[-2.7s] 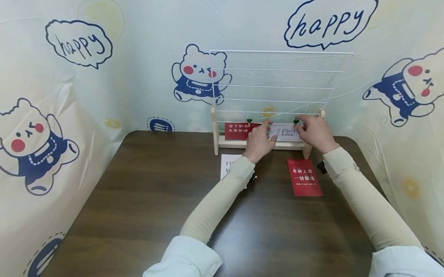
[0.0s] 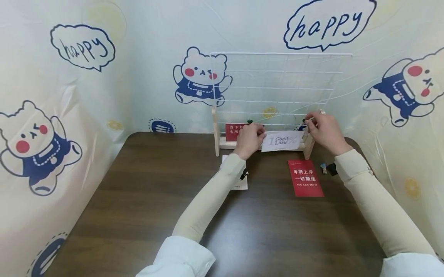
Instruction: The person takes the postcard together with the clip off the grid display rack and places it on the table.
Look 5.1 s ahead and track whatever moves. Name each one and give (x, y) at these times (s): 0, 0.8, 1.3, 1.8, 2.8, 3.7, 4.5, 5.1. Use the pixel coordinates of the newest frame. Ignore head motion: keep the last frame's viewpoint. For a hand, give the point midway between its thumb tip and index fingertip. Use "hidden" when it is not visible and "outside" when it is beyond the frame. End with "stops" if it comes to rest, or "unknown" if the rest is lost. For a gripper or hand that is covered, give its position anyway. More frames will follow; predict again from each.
white Good Luck postcard: (282, 141) (274, 146) (270, 151) (267, 153) (267, 159) (266, 164) stops
wooden clip with green top: (305, 122) (329, 132) (335, 144) (340, 151) (345, 162) (347, 168) stops
left hand: (260, 133) (251, 138) (247, 142) (245, 144) (244, 148) (243, 153) (243, 153) (232, 146)
right hand: (300, 121) (325, 132) (333, 142) (337, 151) (341, 160) (344, 168) (345, 169) (340, 154)

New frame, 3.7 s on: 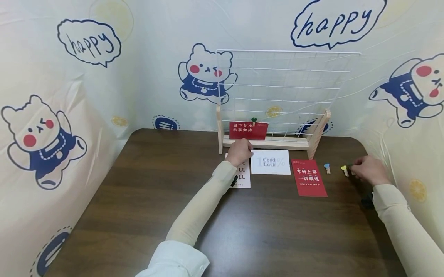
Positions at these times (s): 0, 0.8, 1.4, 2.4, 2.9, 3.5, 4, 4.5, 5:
left hand: (246, 151) (246, 152) (235, 144) (224, 134) (224, 132) (225, 129) stops
right hand: (349, 168) (349, 169) (344, 154) (304, 130) (277, 123) (259, 122) (251, 121) (248, 120) (247, 119)

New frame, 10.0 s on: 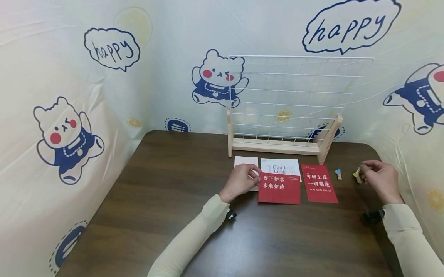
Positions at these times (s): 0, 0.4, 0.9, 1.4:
red landscape postcard with Chinese text: (280, 188) (284, 196) (286, 198) (286, 199)
wooden clip with green top: (359, 171) (357, 177) (355, 182) (353, 184)
left hand: (255, 178) (258, 183) (258, 188) (257, 191)
right hand: (356, 165) (353, 173) (351, 179) (349, 179)

